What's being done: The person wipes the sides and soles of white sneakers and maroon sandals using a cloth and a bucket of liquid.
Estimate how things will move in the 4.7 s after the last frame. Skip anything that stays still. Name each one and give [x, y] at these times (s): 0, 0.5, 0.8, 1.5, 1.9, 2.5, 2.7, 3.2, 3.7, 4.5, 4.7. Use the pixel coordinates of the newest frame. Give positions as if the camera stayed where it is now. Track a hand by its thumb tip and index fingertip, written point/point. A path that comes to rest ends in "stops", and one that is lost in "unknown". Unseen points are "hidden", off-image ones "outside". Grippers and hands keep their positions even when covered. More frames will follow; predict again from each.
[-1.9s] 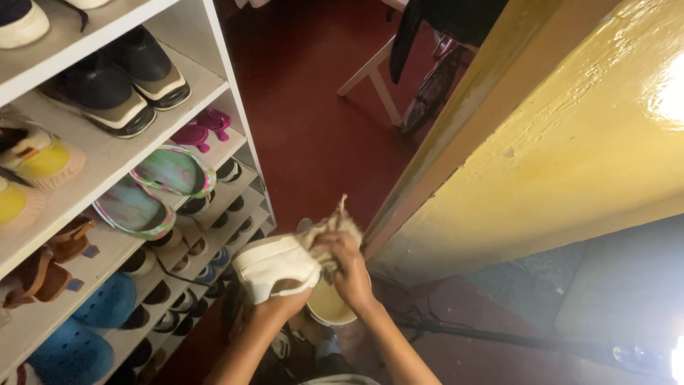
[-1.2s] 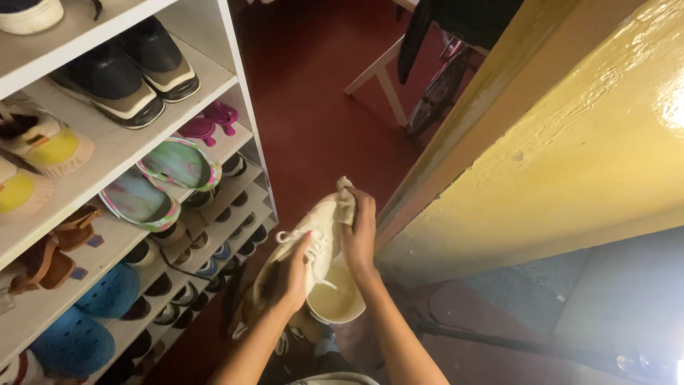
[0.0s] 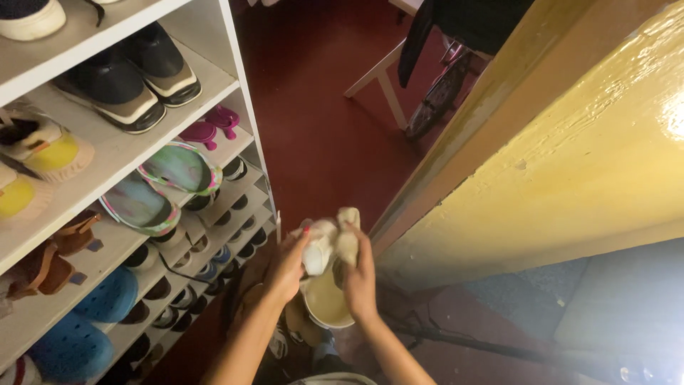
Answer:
white sneaker: [318, 246] [306, 252] [306, 255] [300, 260] [310, 264] [322, 251] [307, 250] [308, 272] [308, 274] [306, 238] [306, 238]
beige cleaning cloth: [347, 235] [325, 233] [313, 251] [324, 239] [339, 245] [367, 224] [348, 225] [319, 217] [295, 240] [264, 265] [278, 245]
left hand: [306, 235]/[309, 232] [300, 242]/[316, 238] [307, 244]/[319, 241] [282, 247]/[305, 243] [289, 247]/[309, 242] [294, 260]/[315, 254] [285, 250]/[308, 242] [282, 268]/[301, 261] [285, 261]/[300, 245] [271, 248]/[293, 245] [273, 250]/[290, 242]
right hand: [344, 251]/[345, 226] [314, 267]/[305, 238] [309, 256]/[307, 229] [320, 264]/[328, 229] [333, 264]/[337, 244] [366, 227]/[367, 216] [345, 267]/[345, 246] [333, 225]/[330, 201] [324, 248]/[313, 224] [286, 299]/[274, 276] [303, 256]/[297, 228]

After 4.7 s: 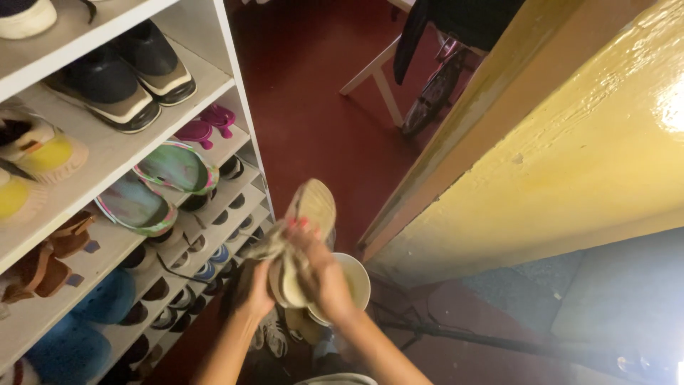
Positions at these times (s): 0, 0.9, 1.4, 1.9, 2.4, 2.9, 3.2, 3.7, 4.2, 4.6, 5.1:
white sneaker: [306, 237] [293, 292] [286, 302] [287, 312] [279, 303] [288, 302] [289, 306] [273, 278] [287, 309] [274, 299] [283, 285]
beige cleaning cloth: [278, 246] [315, 236] [309, 230] [316, 230] [313, 242] [318, 224] [323, 228] [302, 256] [330, 235] [314, 293] [291, 309]
left hand: [273, 250]/[290, 241] [273, 276]/[287, 268] [271, 288]/[279, 280] [255, 308]/[268, 293] [267, 286]/[274, 271] [273, 297]/[281, 278] [270, 297]/[275, 272] [276, 273]/[281, 263] [276, 301]/[281, 273] [289, 299]/[268, 309] [296, 289]/[291, 285]
right hand: [303, 257]/[297, 228] [287, 261]/[290, 231] [287, 257]/[289, 227] [308, 227]/[304, 236] [304, 247]/[302, 249] [310, 220]/[302, 229] [319, 220]/[311, 230] [300, 248]/[293, 245] [323, 230]/[319, 240] [317, 280]/[316, 276] [287, 307]/[294, 293]

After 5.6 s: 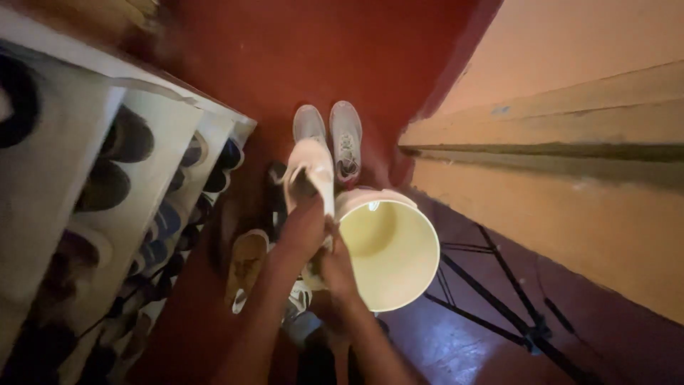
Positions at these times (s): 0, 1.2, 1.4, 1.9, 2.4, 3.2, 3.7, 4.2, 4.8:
white sneaker: [310, 182] [352, 118] stops
white sneaker: hidden [268, 288] [269, 280] [268, 273] [281, 312] [216, 380] outside outside hidden
beige cleaning cloth: [316, 269] [308, 308] [300, 295] [310, 298] [316, 360] outside outside hidden hidden
left hand: [328, 219]/[322, 206] [289, 302]/[288, 298] [292, 291]/[291, 286] [290, 282]/[290, 279] [285, 373]/[291, 353] outside outside outside unknown
right hand: [317, 247]/[323, 218] [305, 302]/[304, 299] [297, 297]/[294, 286] [312, 292]/[310, 291] [292, 349]/[295, 341] outside unknown

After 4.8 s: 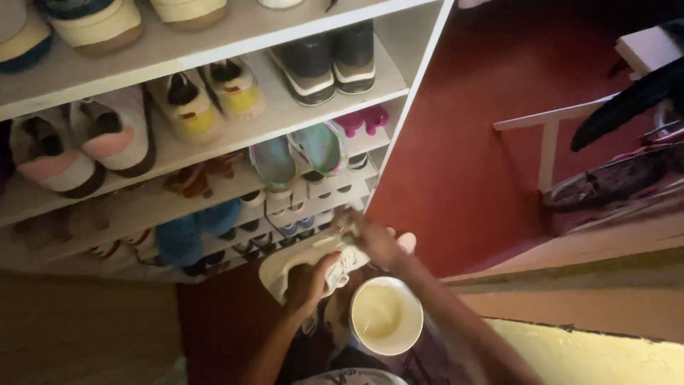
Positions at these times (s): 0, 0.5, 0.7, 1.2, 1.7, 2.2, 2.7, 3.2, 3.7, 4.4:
white sneaker: [310, 265] [297, 269] [293, 269] [289, 273] [296, 267] [296, 274] [294, 275] [322, 256] [371, 273] [388, 280]
beige cleaning cloth: [346, 220] [327, 237] [326, 237] [321, 249] [329, 236] [307, 253] [316, 254] [379, 244] [428, 256] [440, 275]
left hand: [337, 252]/[340, 267] [339, 262]/[334, 272] [337, 274]/[330, 272] [326, 298]/[327, 276] [320, 299]/[327, 277] [332, 302]/[329, 293] [329, 292]/[328, 293] [331, 257]/[326, 278] [368, 258]/[381, 258] [375, 260]/[397, 267]
right hand: [347, 237]/[343, 214] [328, 241]/[316, 222] [324, 244]/[323, 224] [329, 266]/[320, 245] [332, 257]/[321, 240] [307, 268]/[292, 250] [312, 266]/[297, 245] [375, 256]/[376, 233] [420, 254]/[434, 242] [474, 273]/[470, 252]

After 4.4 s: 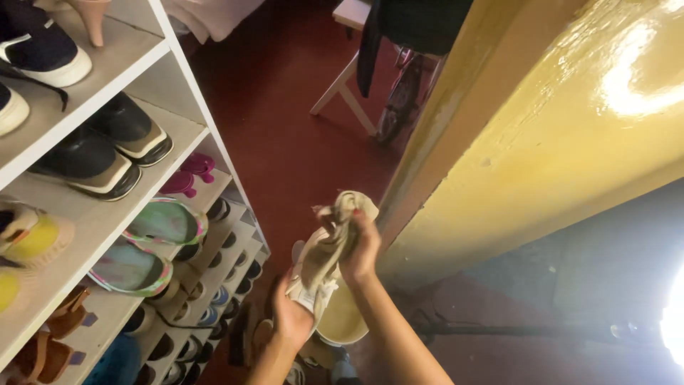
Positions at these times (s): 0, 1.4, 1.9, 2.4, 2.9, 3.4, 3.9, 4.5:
white sneaker: [315, 273] [286, 292] [309, 256] [296, 249] [296, 248] [304, 263] [294, 237] [307, 252]
beige cleaning cloth: [335, 235] [333, 252] [294, 284] [327, 261] [315, 282] [326, 240] [336, 285] [333, 321]
left hand: [290, 268]/[312, 258] [314, 308]/[318, 315] [256, 274]/[289, 263] [267, 263]/[287, 247] [273, 257]/[288, 242] [283, 269]/[299, 259] [274, 238]/[288, 221] [277, 258]/[302, 241]
right hand: [351, 214]/[341, 202] [328, 283]/[324, 259] [314, 327]/[305, 289] [315, 308]/[317, 280] [314, 309]/[313, 284] [325, 228]/[324, 204] [335, 292]/[334, 275] [337, 282]/[332, 272]

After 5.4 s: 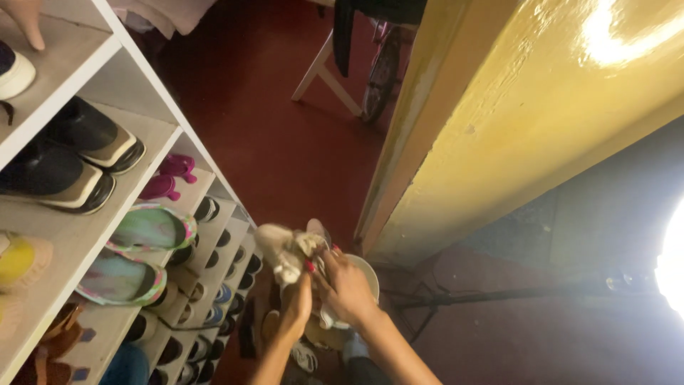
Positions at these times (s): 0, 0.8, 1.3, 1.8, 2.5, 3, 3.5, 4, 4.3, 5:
white sneaker: [289, 255] [284, 260] [313, 271] [316, 254] [301, 271] [294, 272] [300, 281] [297, 278] [290, 259] [302, 289]
beige cleaning cloth: [313, 255] [314, 271] [347, 273] [350, 248] [309, 218] [298, 232] [308, 229] [309, 238] [284, 278] [316, 232]
left hand: [303, 263]/[311, 269] [295, 250]/[311, 252] [299, 274]/[306, 255] [295, 270]/[300, 265] [282, 268]/[299, 257] [279, 267]/[299, 256] [279, 275]/[299, 265] [274, 276]/[297, 266] [266, 276]/[288, 261] [284, 284]/[302, 276]
right hand: [314, 277]/[316, 256] [317, 259]/[315, 248] [353, 256]/[333, 261] [340, 258]/[342, 239] [309, 268]/[308, 236] [301, 270]/[300, 241] [308, 267]/[306, 237] [306, 265]/[304, 231] [294, 328]/[283, 289] [315, 244]/[320, 222]

